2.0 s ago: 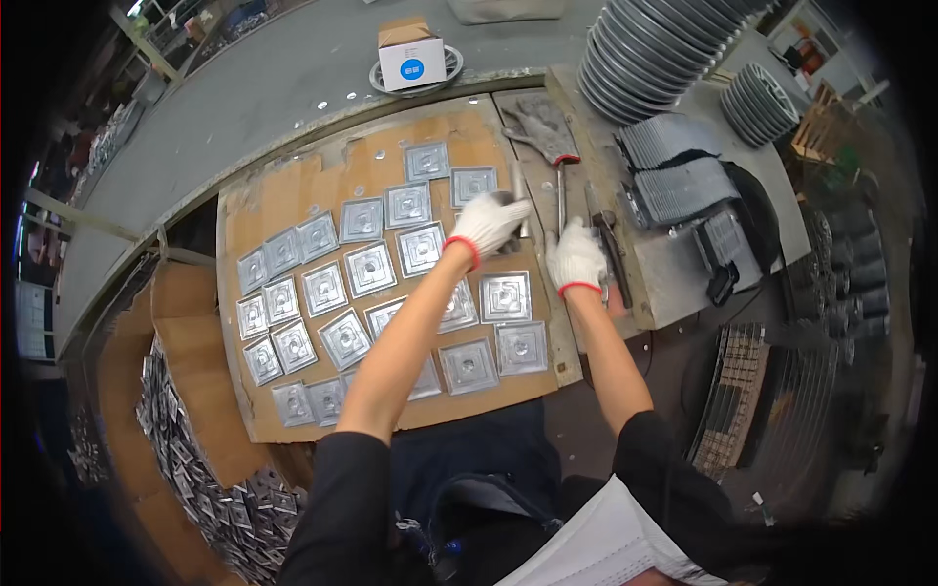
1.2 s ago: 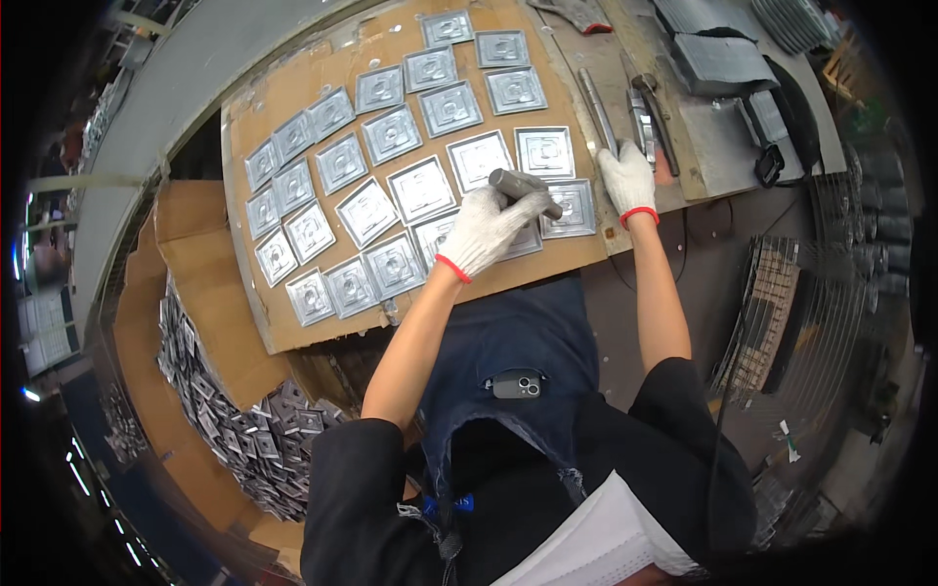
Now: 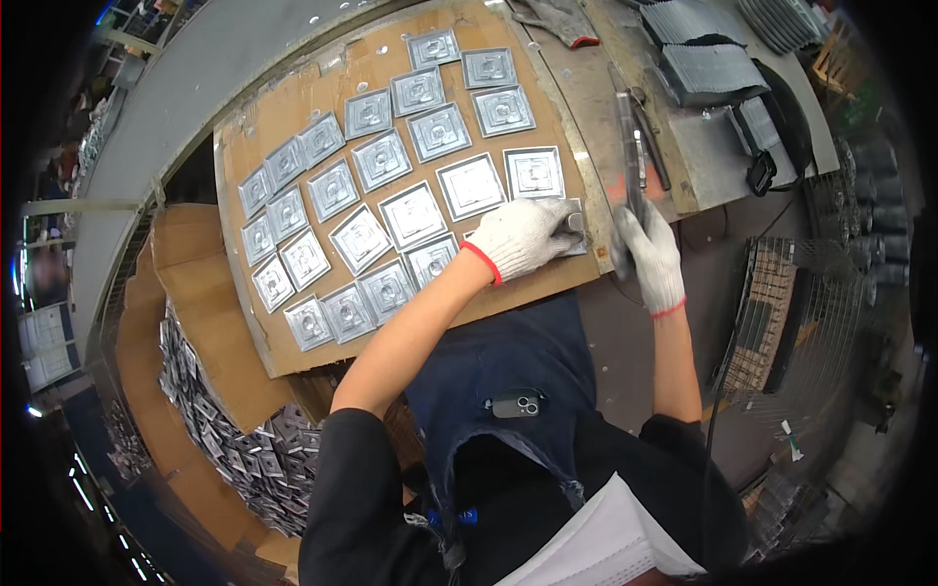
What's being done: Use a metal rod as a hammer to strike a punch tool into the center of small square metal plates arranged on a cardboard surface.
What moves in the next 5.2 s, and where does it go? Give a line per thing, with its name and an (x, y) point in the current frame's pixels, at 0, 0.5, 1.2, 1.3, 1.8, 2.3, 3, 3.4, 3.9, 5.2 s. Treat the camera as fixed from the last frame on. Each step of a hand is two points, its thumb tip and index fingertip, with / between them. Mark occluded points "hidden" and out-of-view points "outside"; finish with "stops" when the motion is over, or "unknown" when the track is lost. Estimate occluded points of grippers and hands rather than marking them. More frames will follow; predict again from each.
short steel punch: (569, 224) (572, 223) (559, 198) (520, 194) (500, 239) (504, 246) (506, 246) (497, 243) (435, 249) (440, 268)
long steel rod: (632, 173) (602, 236) (627, 239) (635, 225) (568, 241) (567, 240) (547, 235) (562, 255) (549, 237) (487, 239)
left hand: (572, 243)/(566, 224) (574, 238)/(569, 220) (572, 220)/(565, 200) (544, 211)/(535, 198) (511, 252)/(503, 232) (516, 261)/(509, 239) (516, 256)/(508, 238) (509, 253)/(505, 231) (466, 252)/(459, 230) (453, 277)/(445, 256)
right hand: (623, 208)/(615, 218) (612, 282)/(630, 275) (625, 285)/(633, 288) (631, 272)/(633, 278) (577, 281)/(586, 279) (577, 280)/(588, 274) (572, 285)/(591, 273) (575, 294)/(591, 294) (560, 287)/(573, 279) (510, 291)/(530, 276)

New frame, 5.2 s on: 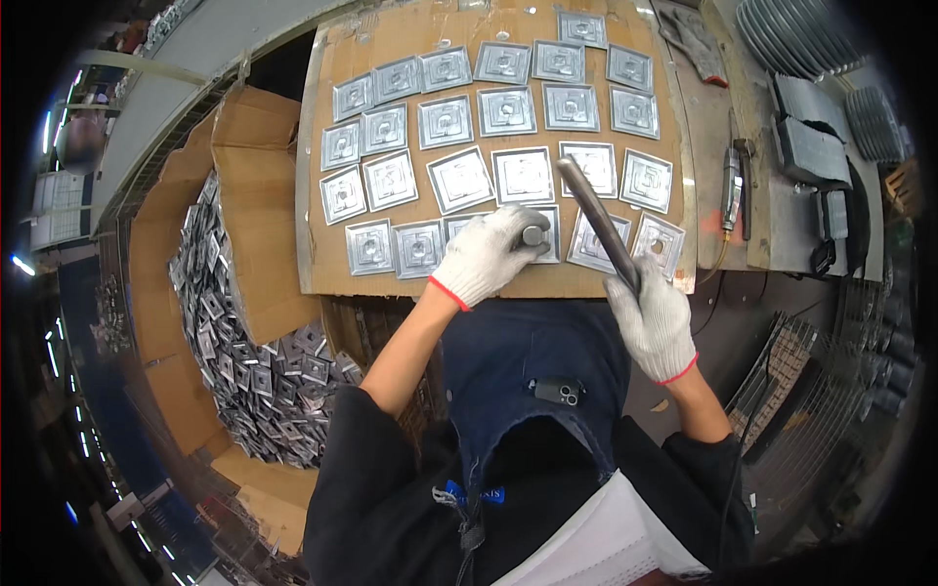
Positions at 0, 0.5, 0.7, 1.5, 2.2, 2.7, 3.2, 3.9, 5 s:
short steel punch: (532, 236) (469, 234) (443, 243) (460, 248) (438, 248) (418, 249) (398, 259) (410, 250) (394, 255)
long steel rod: (599, 224) (603, 245) (582, 258) (474, 230) (547, 247) (514, 242) (501, 294) (388, 257) (450, 233)
square metal plate: (462, 231) (462, 231) (462, 231) (462, 231) (462, 231) (473, 253) stops
square metal plate: (418, 249) (418, 249) (418, 249) (418, 249) (418, 249) (418, 249) (418, 249) (418, 249) (435, 238)
left hand: (543, 250)/(540, 227) (500, 244)/(494, 222) (467, 251)/(461, 232) (472, 255)/(475, 237) (463, 262)/(457, 239) (455, 250)/(447, 229) (422, 260)/(416, 247) (425, 262)/(422, 244) (419, 256)/(410, 233)
right hand: (608, 282)/(626, 273) (611, 292)/(625, 293) (593, 300)/(608, 301) (517, 297)/(533, 269) (567, 290)/(586, 283) (544, 285)/(563, 274) (527, 322)/(548, 310) (430, 297)/(449, 265) (480, 267)/(504, 251)

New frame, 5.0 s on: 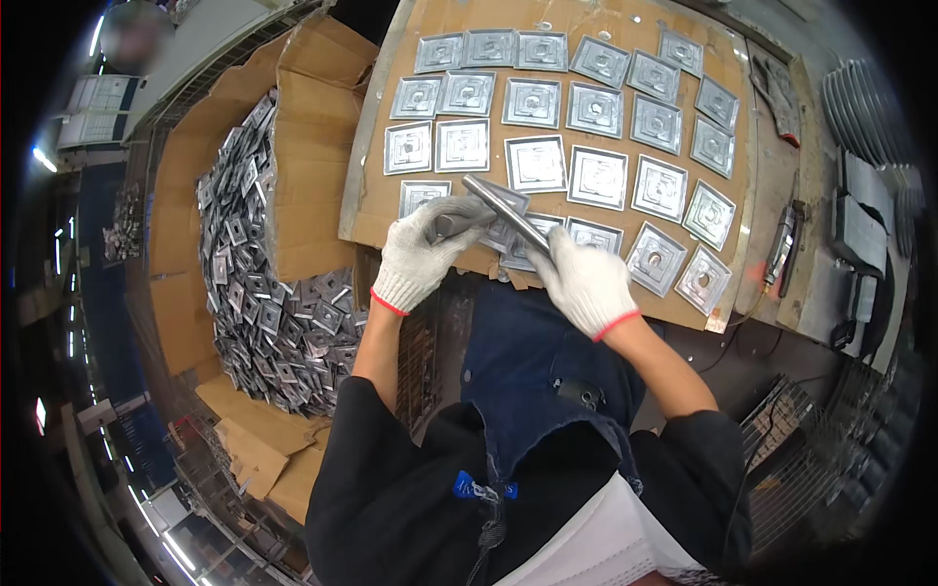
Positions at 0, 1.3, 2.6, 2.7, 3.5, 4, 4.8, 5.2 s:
short steel punch: (451, 224) (406, 204) (408, 206) (408, 205) (403, 200) (403, 203) (411, 203) (414, 203)
long steel rod: (510, 215) (520, 223) (500, 209) (499, 208) (465, 208) (510, 209) (428, 191) (445, 201)
left hand: (477, 231)/(473, 205) (420, 213)/(413, 198) (424, 216)/(419, 200) (424, 216)/(418, 199) (426, 210)/(413, 203) (424, 211)/(416, 200) (431, 213)/(423, 205) (435, 214)/(423, 206)
right hand: (534, 257)/(559, 246) (542, 256)/(565, 251) (526, 242)/(550, 234) (524, 241)/(548, 232) (492, 256)/(515, 239) (528, 249)/(548, 246) (464, 243)/(491, 230) (477, 246)/(503, 229)

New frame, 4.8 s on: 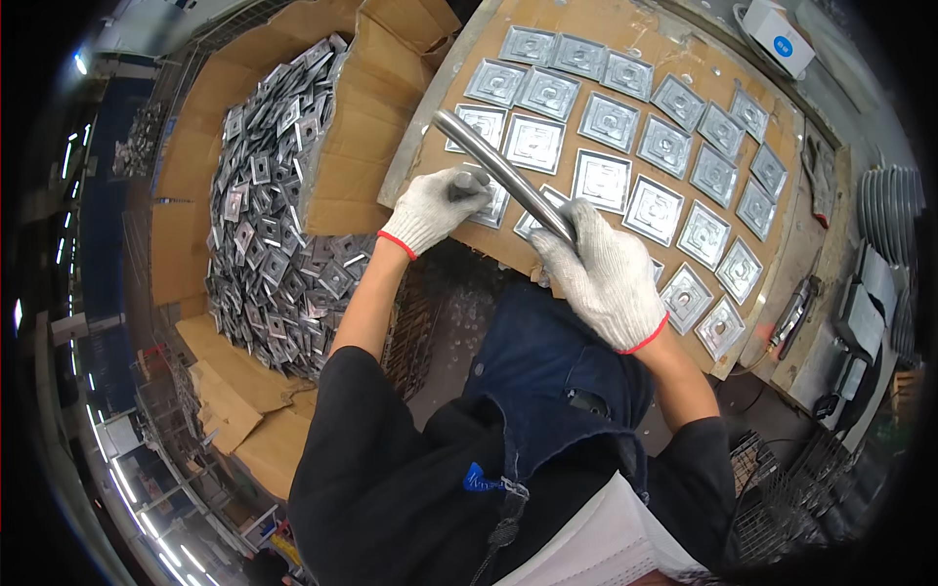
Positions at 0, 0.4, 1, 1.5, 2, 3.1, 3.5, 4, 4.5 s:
short steel punch: (465, 185) (468, 185) (457, 182) (436, 195) (432, 119) (465, 113) (461, 118) (460, 120) (433, 137)
long steel rod: (509, 179) (510, 192) (541, 231) (512, 202) (572, 275) (547, 202) (491, 81) (508, 108) (514, 172)
square metal plate: (485, 198) (485, 198) (493, 198) (500, 222) stops
square metal plate: (476, 129) (476, 129) (476, 129) (476, 129) (476, 129) (476, 129) (476, 129) (476, 129) (470, 154)
left hand: (484, 200)/(476, 189) (488, 201)/(475, 191) (480, 198)/(476, 179) (465, 202)/(461, 180) (454, 122)/(447, 116) (475, 130)/(467, 125) (477, 133)/(466, 128) (482, 130)/(470, 125) (458, 150)/(452, 139)
right hand: (535, 242)/(558, 234) (533, 246)/(560, 236) (555, 275)/(578, 270) (534, 250)/(556, 233) (580, 313)/(591, 314) (569, 241)/(586, 240) (518, 146)/(546, 141) (528, 162)/(557, 166) (530, 217)/(556, 216)

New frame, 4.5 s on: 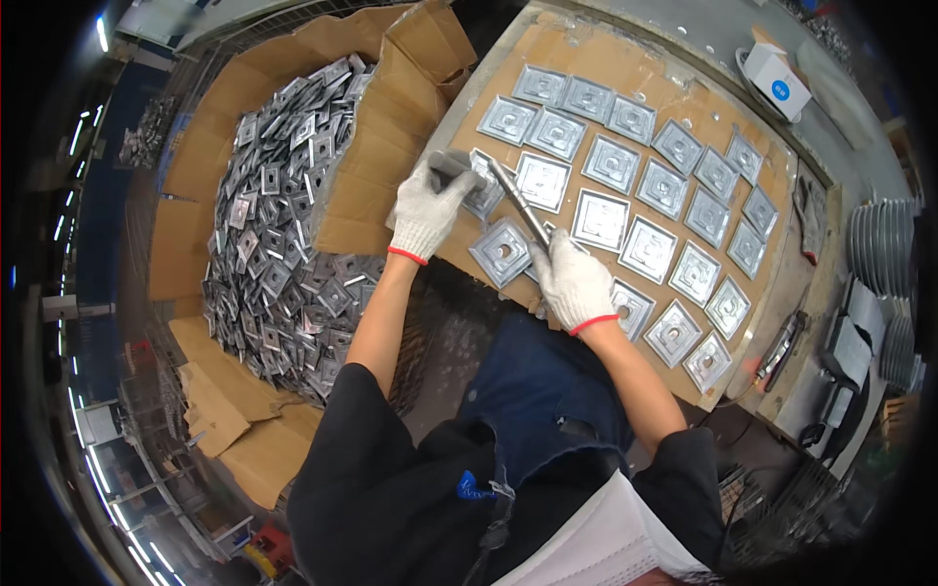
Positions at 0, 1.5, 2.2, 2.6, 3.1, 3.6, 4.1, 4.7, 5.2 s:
short steel punch: (446, 166) (532, 157) (530, 159) (525, 162) (504, 151) (500, 145) (501, 153) (506, 155) (515, 166)
long steel rod: (520, 205) (599, 284) (600, 100) (587, 157) (607, 247) (638, 295) (607, 269) (540, 180) (557, 192)
square metal plate: (481, 185) (499, 220) stops
square metal plate: (541, 182) (541, 182) (541, 182) (541, 182) (525, 174) (523, 178) (523, 178) (523, 178) (543, 202)
left hand: (469, 180)/(464, 168) (551, 170)/(531, 159) (553, 172)/(534, 162) (549, 174)/(532, 168) (524, 149)/(516, 150) (519, 155)/(508, 153) (520, 166)/(507, 161) (526, 165)/(507, 158) (530, 182)/(527, 168)
right hand: (532, 250)/(557, 250) (605, 319)/(613, 318) (588, 182)/(603, 177) (593, 222)/(611, 220) (611, 290)/(620, 296) (637, 333)/(640, 335) (614, 303)/(622, 305) (549, 233)/(573, 232) (561, 223)/(583, 231)

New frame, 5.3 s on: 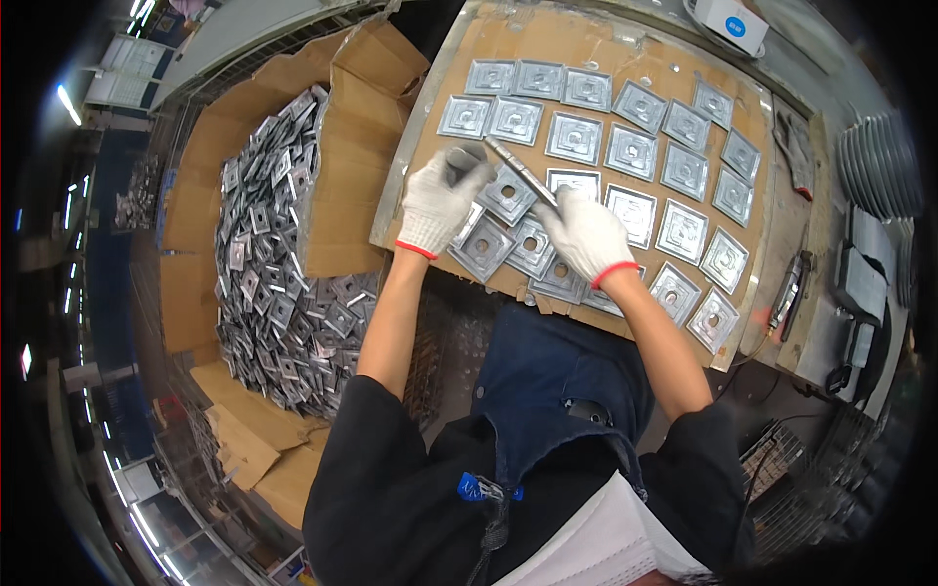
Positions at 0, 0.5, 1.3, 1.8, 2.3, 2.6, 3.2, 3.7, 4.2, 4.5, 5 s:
short steel punch: (460, 160) (547, 159) (560, 177) (558, 181) (536, 155) (552, 171) (556, 181) (556, 176) (546, 184) (535, 174) (609, 181)
long steel rod: (525, 176) (626, 255) (629, 199) (616, 187) (630, 234) (639, 251) (611, 170) (608, 192) (591, 185) (595, 231) (634, 296)
square metal plate: (573, 189) (573, 189) (573, 189) (573, 189) (573, 189) (573, 189) (573, 189) (573, 189) (566, 201) (558, 203) (546, 194)
left hand: (489, 168)/(485, 158) (570, 174)/(559, 167) (584, 190)/(568, 183) (585, 193)/(567, 179) (567, 170)/(560, 162) (578, 184)/(567, 178) (579, 195)/(566, 181) (583, 191)/(567, 183) (565, 200)/(557, 182) (555, 192)/(550, 173) (628, 198)/(617, 187)
right hand: (542, 209)/(567, 217) (629, 295)/(637, 295) (636, 259)/(645, 260) (625, 245)/(641, 246) (636, 275)/(644, 278) (643, 289)/(652, 291) (629, 238)/(639, 238) (615, 252)/(634, 247) (599, 226)/(616, 230) (604, 272)/(620, 274) (637, 336)/(642, 333)

